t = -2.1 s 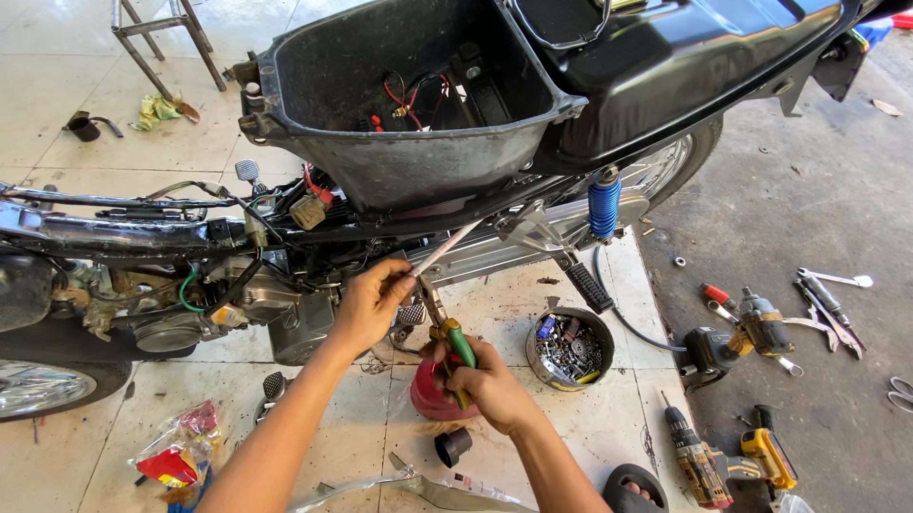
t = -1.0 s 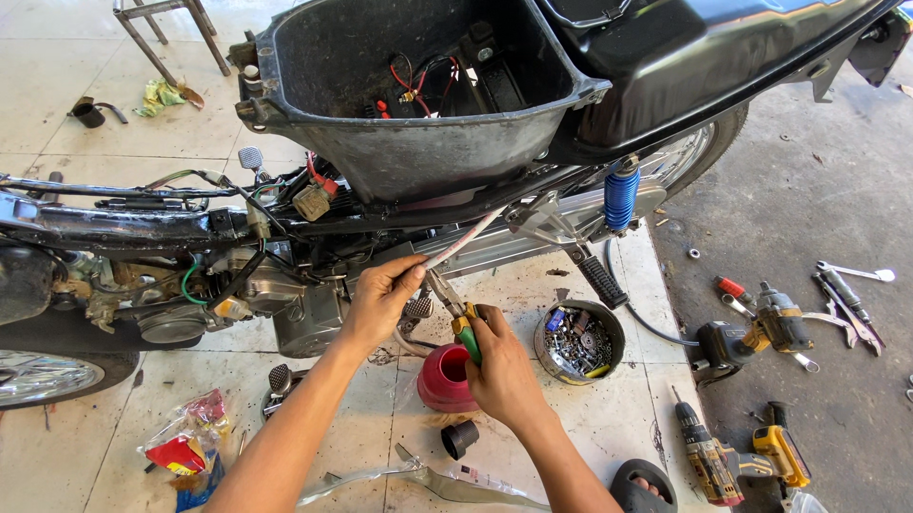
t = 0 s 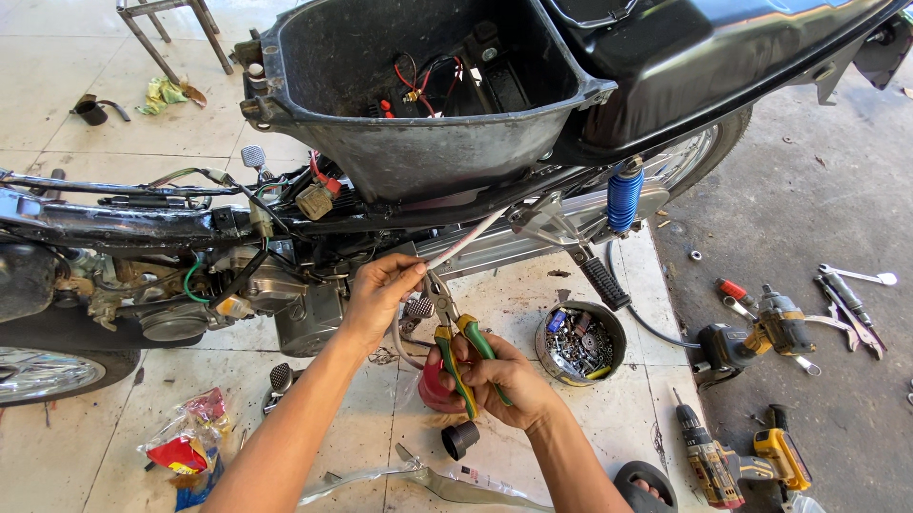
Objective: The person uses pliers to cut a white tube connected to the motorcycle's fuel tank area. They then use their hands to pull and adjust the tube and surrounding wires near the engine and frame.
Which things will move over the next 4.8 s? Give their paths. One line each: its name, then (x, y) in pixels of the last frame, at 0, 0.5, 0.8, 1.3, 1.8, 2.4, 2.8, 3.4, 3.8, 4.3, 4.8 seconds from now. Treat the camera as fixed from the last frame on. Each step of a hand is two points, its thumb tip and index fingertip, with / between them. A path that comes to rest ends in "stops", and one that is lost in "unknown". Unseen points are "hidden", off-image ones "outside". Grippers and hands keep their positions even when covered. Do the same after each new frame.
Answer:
green and yellow pliers: (458, 338) (456, 341) (458, 343) (557, 336) (657, 329) (486, 340) (488, 334) (494, 335) (490, 336) (488, 328) (494, 317)
white translucent tube: (418, 274) (422, 273) (430, 275) (519, 255) (610, 234) (430, 280) (441, 275) (441, 276) (440, 278) (432, 277) (443, 271)
right hand: (468, 393)/(468, 365) (467, 406)/(477, 377) (464, 405)/(479, 381) (613, 411)/(608, 397) (709, 510)/outside (509, 399)/(512, 368) (504, 394)/(515, 367) (513, 390)/(497, 367) (510, 394)/(510, 370) (506, 391)/(507, 364) (516, 370)/(495, 324)

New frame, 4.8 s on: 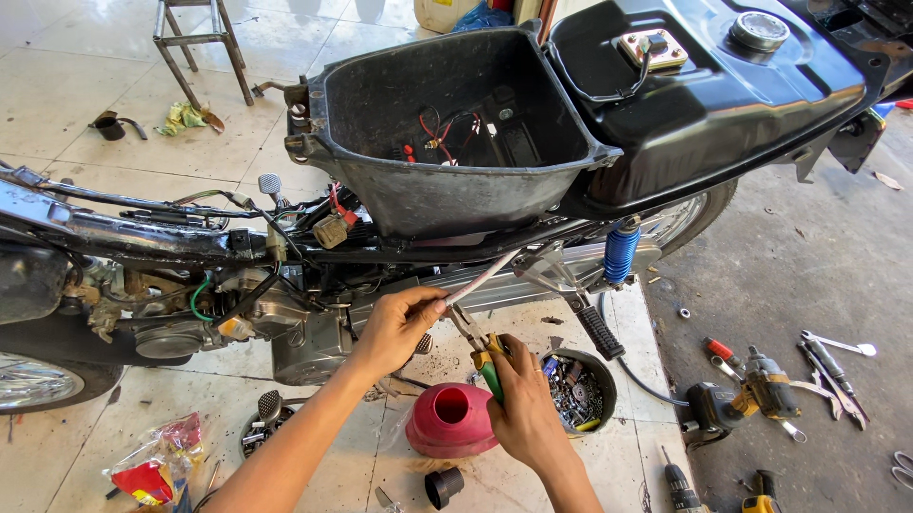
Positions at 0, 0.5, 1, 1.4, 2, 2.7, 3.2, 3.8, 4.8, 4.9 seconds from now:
left hand: (444, 313)/(453, 304) (447, 309)/(456, 314) (445, 308)/(446, 312) (447, 310)/(450, 312) (449, 306)/(445, 312) (458, 307)/(452, 311) (457, 298)/(454, 302) (456, 303)/(462, 304) (465, 307)/(467, 309) (465, 307)/(469, 311)
right hand: (503, 410)/(486, 363) (492, 411)/(475, 389) (484, 416)/(455, 377) (487, 413)/(463, 381) (484, 415)/(464, 387) (491, 422)/(471, 397) (493, 416)/(475, 393) (497, 406)/(481, 384) (503, 411)/(479, 380) (503, 412)/(482, 383)

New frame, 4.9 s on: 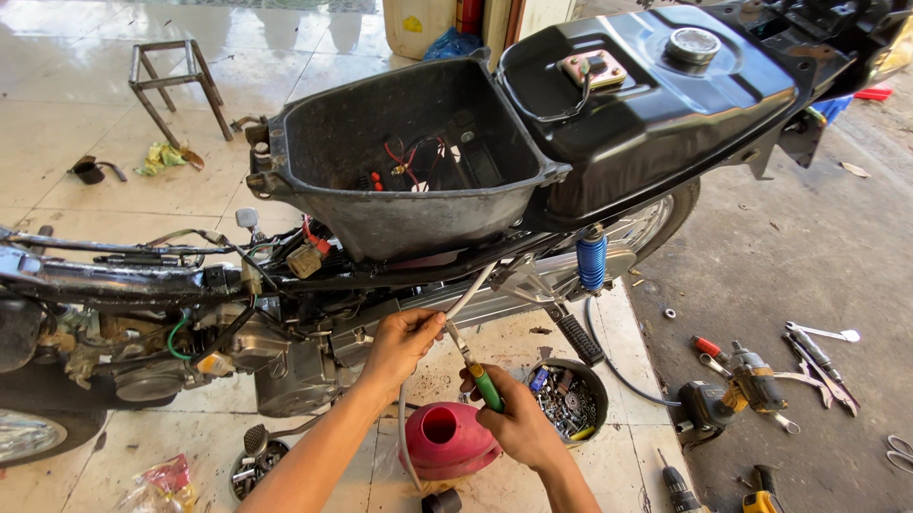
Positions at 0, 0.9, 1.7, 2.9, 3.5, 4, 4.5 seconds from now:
green and yellow pliers: (475, 370) (471, 370) (474, 375) (477, 390) (479, 388) (475, 376) (477, 366)
left hand: (445, 326)/(450, 329) (446, 319)/(446, 325) (451, 325)/(450, 328) (452, 327)/(452, 337) (461, 375)/(445, 331) (455, 351)/(443, 345) (467, 344)/(422, 342)
right hand: (488, 427)/(466, 400) (479, 425)/(462, 406) (485, 431)/(467, 408) (483, 440)/(494, 422) (480, 422)/(456, 408) (472, 409)/(467, 404) (473, 398)/(465, 386)

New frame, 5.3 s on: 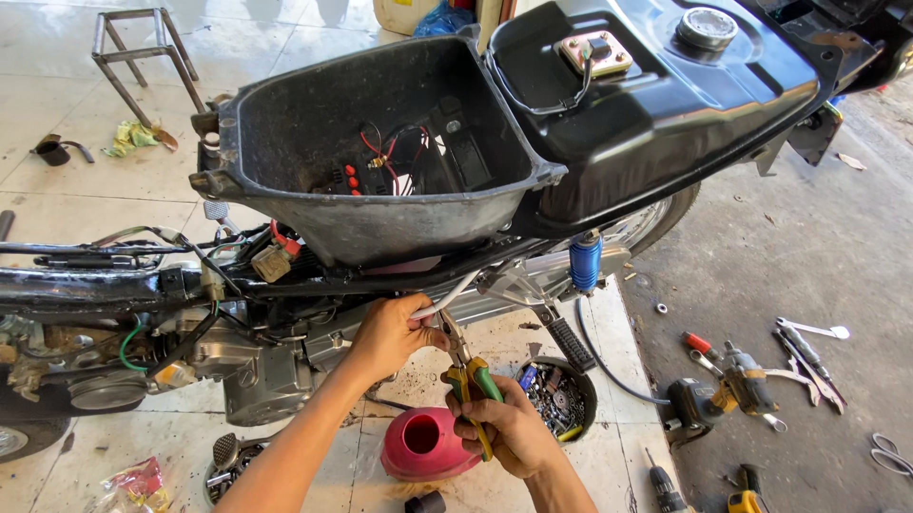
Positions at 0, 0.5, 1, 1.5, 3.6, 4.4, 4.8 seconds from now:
green and yellow pliers: (469, 375) (462, 365) (464, 367) (463, 358) hidden (524, 356) (512, 338)
white translucent tube: (415, 315) (402, 322) (410, 322) (417, 325) (508, 356) (428, 341) (438, 327)
left hand: (446, 343)/(428, 338) (447, 339)/(432, 305) (453, 335)/(443, 298) (450, 326)/(438, 295) (415, 510)/(406, 508) (450, 292)/(455, 306) (458, 291)/(467, 312)
right hand: (464, 421)/(457, 403) (463, 401)/(439, 383) (465, 408)/(435, 382) (458, 401)/(447, 383) outside (544, 403)/(541, 386) (531, 379)/(525, 360)

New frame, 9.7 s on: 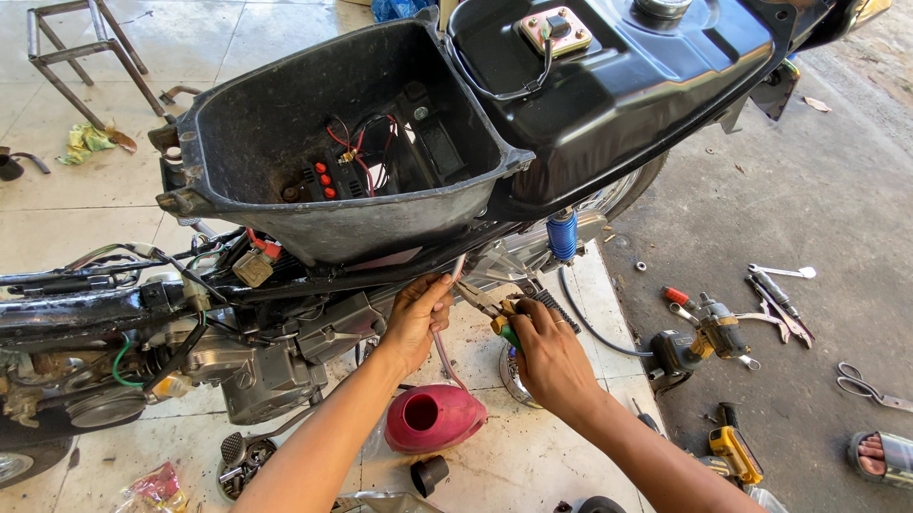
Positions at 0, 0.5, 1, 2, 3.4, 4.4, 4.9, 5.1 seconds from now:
right hand: (513, 341)/(510, 334) (511, 370)/(501, 356) (498, 363)/(490, 348) (525, 362)/(507, 325) (511, 347)/(497, 328) (510, 352)/(494, 333) (502, 351)/(493, 337) (510, 348)/(492, 333)

